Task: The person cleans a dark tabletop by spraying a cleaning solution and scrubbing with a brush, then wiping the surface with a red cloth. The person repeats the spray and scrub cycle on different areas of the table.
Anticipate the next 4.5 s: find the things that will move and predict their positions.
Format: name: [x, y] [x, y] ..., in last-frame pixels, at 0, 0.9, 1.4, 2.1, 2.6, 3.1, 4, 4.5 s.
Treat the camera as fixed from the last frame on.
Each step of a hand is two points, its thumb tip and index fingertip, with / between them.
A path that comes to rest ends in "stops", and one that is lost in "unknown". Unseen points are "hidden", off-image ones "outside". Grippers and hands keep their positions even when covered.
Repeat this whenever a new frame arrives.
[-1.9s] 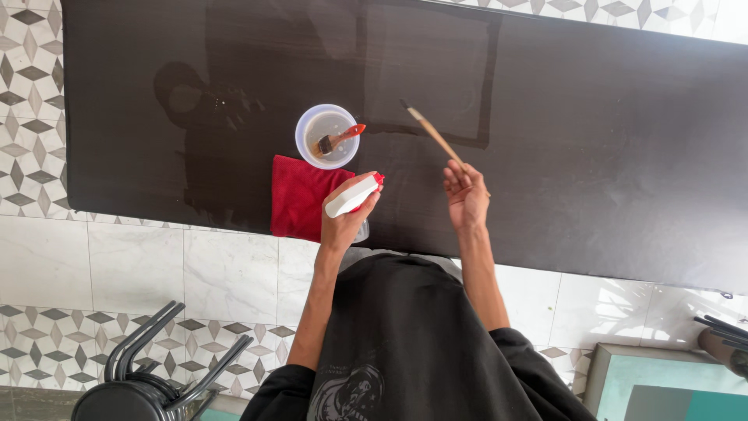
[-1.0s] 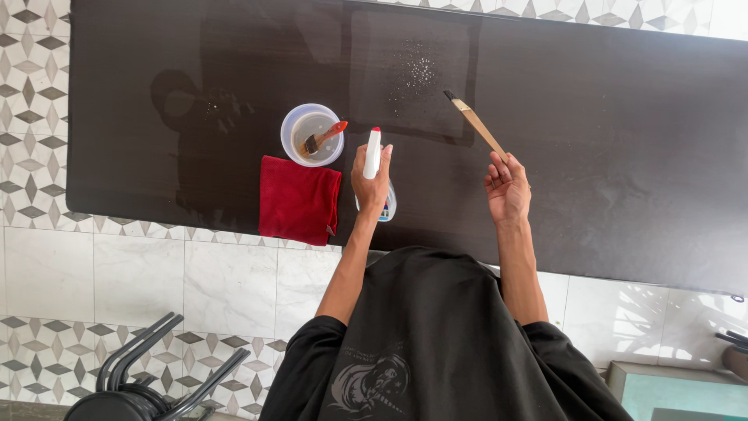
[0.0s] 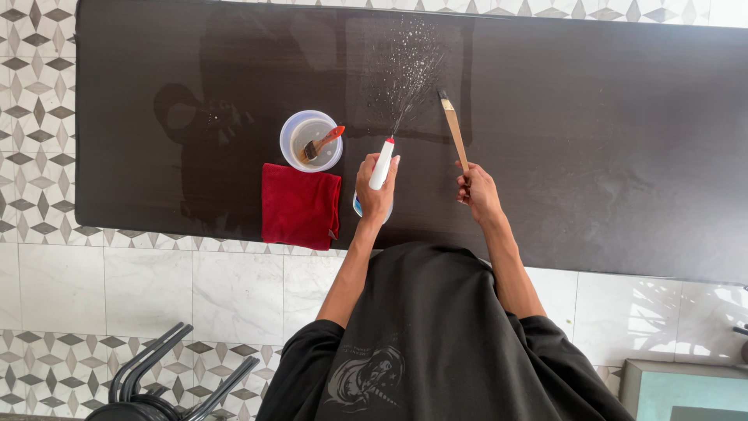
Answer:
white spray bottle with red nozzle: [379, 175] [377, 193] [375, 196] [376, 196] [371, 197] [370, 200] [378, 188] [381, 184]
long wooden-handled brush: [455, 132] [447, 122] [403, 133] [427, 128] [420, 128] [449, 121] [421, 144] [413, 140]
left hand: [396, 160]/[387, 161] [390, 182]/[384, 179] [389, 185]/[385, 182] [389, 186]/[386, 186] [384, 185]/[380, 185] [386, 188]/[377, 186] [391, 178]/[385, 179] [394, 178]/[386, 178]
right hand: [469, 171]/[456, 166] [460, 159]/[450, 166] [433, 164]/[428, 176] [433, 159]/[426, 172] [429, 168]/[425, 177] [435, 165]/[429, 170] [430, 180]/[424, 187] [427, 180]/[422, 187]

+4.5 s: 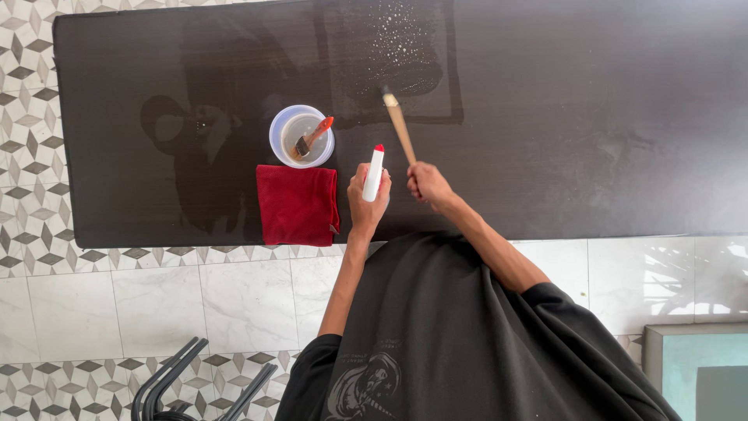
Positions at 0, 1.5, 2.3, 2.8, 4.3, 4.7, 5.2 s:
white spray bottle with red nozzle: [373, 179] [364, 186] [367, 183] [365, 174] [366, 174] [370, 164] [365, 170]
long wooden-handled brush: [401, 130] [388, 125] [407, 120] [404, 135] [432, 128] stops
left hand: [386, 172]/[377, 172] [377, 173]/[370, 175] [383, 173]/[365, 150] [385, 161]/[372, 153] [386, 156]/[372, 146] [388, 157]/[375, 148] [382, 155]/[371, 147]
right hand: [419, 169]/[415, 177] [413, 159]/[407, 167] [416, 161]/[409, 168] [418, 165]/[414, 173] [437, 164]/[431, 173] [432, 171]/[427, 178] [423, 170]/[417, 177]

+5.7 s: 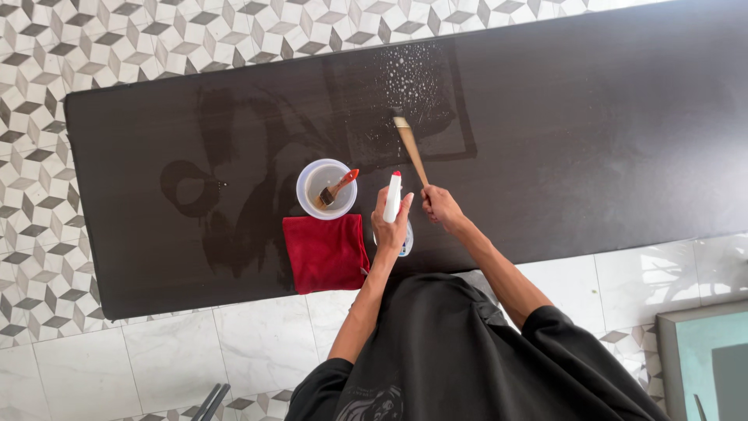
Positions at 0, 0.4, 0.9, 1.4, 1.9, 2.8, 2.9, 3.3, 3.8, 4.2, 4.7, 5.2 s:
long wooden-handled brush: [411, 150] [413, 136] [422, 115] [455, 98] [441, 131] [449, 123] [420, 140] [440, 131] [425, 137] [435, 147] [416, 158] [413, 160]
right hand: [430, 187]/[427, 196] [436, 167]/[435, 178] [442, 150]/[439, 158] [453, 137]/[447, 147] [444, 171]/[441, 180] [448, 160]/[444, 176] [438, 169]/[434, 185] [448, 167]/[444, 176] [444, 170]/[439, 183] [447, 183]/[441, 196] [436, 191]/[432, 204] [436, 192]/[430, 204]

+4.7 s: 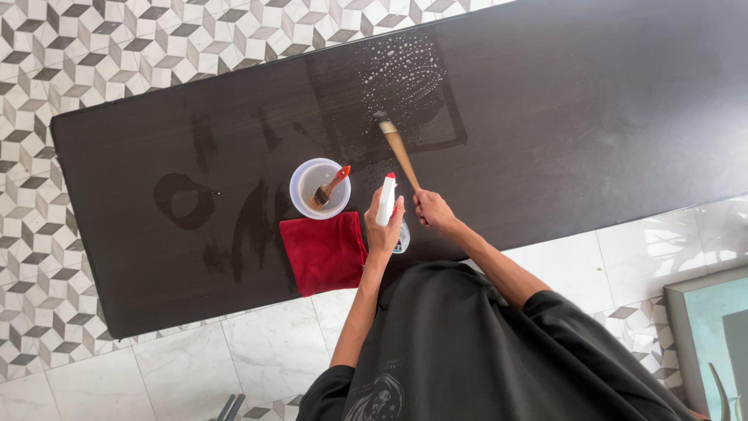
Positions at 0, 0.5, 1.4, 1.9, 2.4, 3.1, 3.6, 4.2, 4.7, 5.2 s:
white spray bottle with red nozzle: [388, 209] [388, 211] [388, 211] [390, 209] [394, 201] [402, 191] [399, 197] [399, 200] stops
long wooden-handled brush: [401, 156] [398, 157] [414, 149] [429, 158] [416, 160] [436, 156] [442, 148] [432, 163] [437, 156] [444, 156]
left hand: [402, 199]/[392, 185] [402, 200]/[393, 185] [403, 202]/[393, 186] [402, 201]/[393, 186] [410, 188]/[403, 181] [415, 177]/[406, 174] [411, 180]/[400, 178] [414, 181]/[403, 179] [414, 185]/[405, 181] [415, 188]/[405, 183]
right hand: [424, 186]/[421, 200] [424, 187]/[419, 200] [421, 198]/[414, 208] [423, 199]/[417, 206] [437, 195]/[431, 207] [459, 188]/[454, 202] [461, 182]/[459, 196] [459, 188]/[459, 203] stops

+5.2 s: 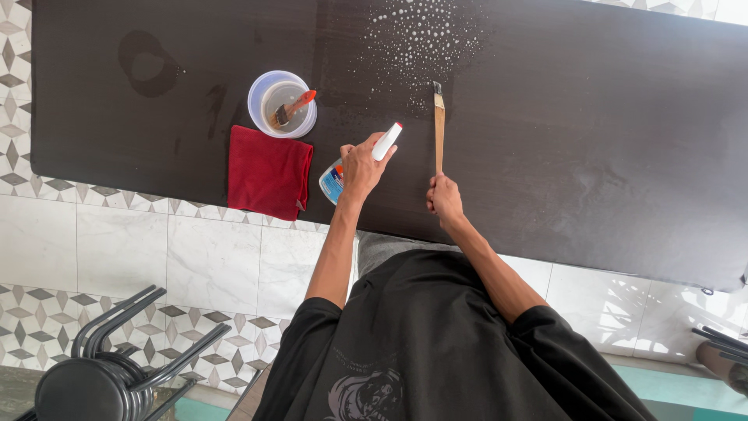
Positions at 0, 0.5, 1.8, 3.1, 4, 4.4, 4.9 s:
white spray bottle with red nozzle: [369, 157] [357, 150] [358, 138] [379, 154] [339, 157] [344, 162] [352, 172]
long wooden-handled brush: [439, 131] [427, 128] [397, 67] [422, 31] [436, 88] [370, 64] [378, 102]
left hand: [394, 148]/[388, 140] [380, 139]/[372, 130] [368, 116]/[357, 114] [389, 135]/[378, 132] [360, 141]/[354, 136] [368, 163]/[358, 137] [372, 172]/[365, 144]
right hand: [438, 173]/[429, 187] [431, 168]/[425, 183] [442, 59]/[444, 74] [452, 66]/[452, 81] [466, 120]/[460, 134] [394, 102]/[390, 119] [406, 138]/[403, 156]

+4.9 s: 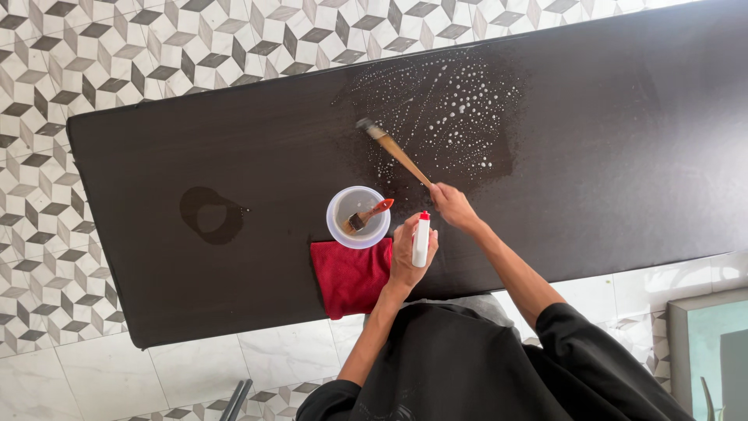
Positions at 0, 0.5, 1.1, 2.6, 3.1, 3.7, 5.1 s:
white spray bottle with red nozzle: [420, 242] [430, 230] [434, 216] [424, 203] [424, 204] [420, 202] [425, 206]
long wooden-handled brush: [399, 154] [415, 153] [473, 88] [432, 128] [451, 89] [462, 104] [456, 134]
left hand: [436, 234]/[425, 215] [445, 223]/[434, 206] [442, 204]/[435, 202] [426, 189]/[422, 191] [425, 189]/[422, 193] [423, 188]/[421, 192] [429, 192]/[428, 199]
right hand: [437, 180]/[438, 196] [462, 166]/[465, 182] [501, 119]/[503, 137] [480, 97]/[487, 109] [494, 103]/[499, 121] [502, 122]/[504, 140] [497, 159]/[495, 176]

